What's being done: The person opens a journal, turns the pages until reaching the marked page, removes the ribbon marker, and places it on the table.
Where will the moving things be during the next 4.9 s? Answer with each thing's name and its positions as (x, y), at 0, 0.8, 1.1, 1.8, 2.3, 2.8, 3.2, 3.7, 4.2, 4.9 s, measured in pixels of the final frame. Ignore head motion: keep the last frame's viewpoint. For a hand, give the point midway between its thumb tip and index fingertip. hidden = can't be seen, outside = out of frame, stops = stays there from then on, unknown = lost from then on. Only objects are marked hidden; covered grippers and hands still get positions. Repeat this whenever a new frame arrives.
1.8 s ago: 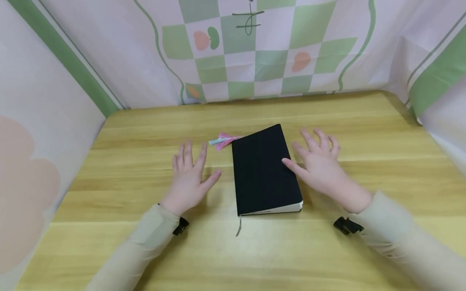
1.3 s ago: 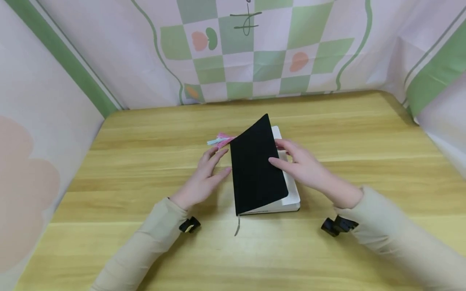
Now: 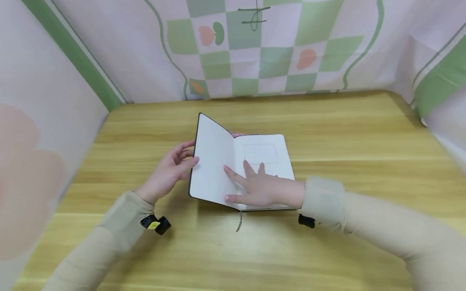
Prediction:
left hand: (207, 151) (197, 166) stops
right hand: (235, 181) (247, 187) (267, 174) (278, 148) (277, 148) (279, 149) (277, 149) (279, 142) (285, 135) (286, 130)

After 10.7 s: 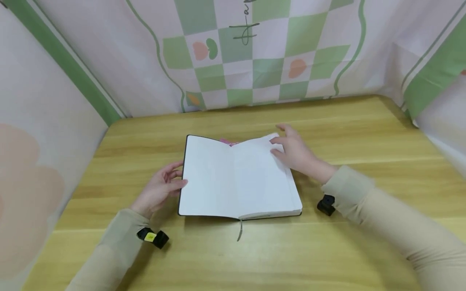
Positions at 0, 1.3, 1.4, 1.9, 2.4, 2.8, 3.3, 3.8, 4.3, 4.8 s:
right hand: (281, 147) (256, 142) (250, 146) (230, 175) (225, 184) (248, 176) (267, 154) (268, 153) (272, 152) (277, 141)

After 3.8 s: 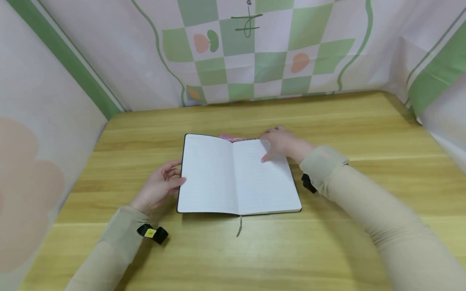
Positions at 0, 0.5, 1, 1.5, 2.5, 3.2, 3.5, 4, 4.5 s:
right hand: (270, 149) (273, 148) (279, 138) (249, 152) (246, 174) (272, 149) (272, 150) (280, 149) (283, 146)

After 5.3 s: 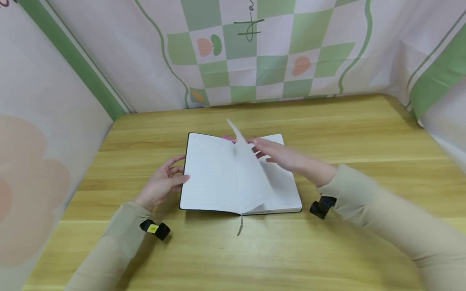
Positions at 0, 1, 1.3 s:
right hand: (259, 143) (232, 183) (252, 175)

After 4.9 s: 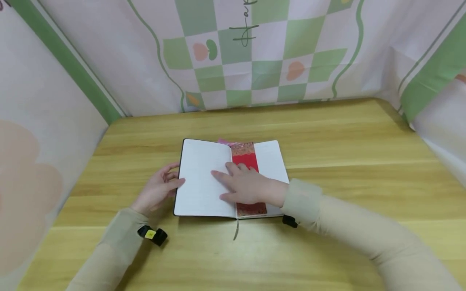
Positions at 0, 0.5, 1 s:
right hand: (227, 184) (266, 150) (266, 153)

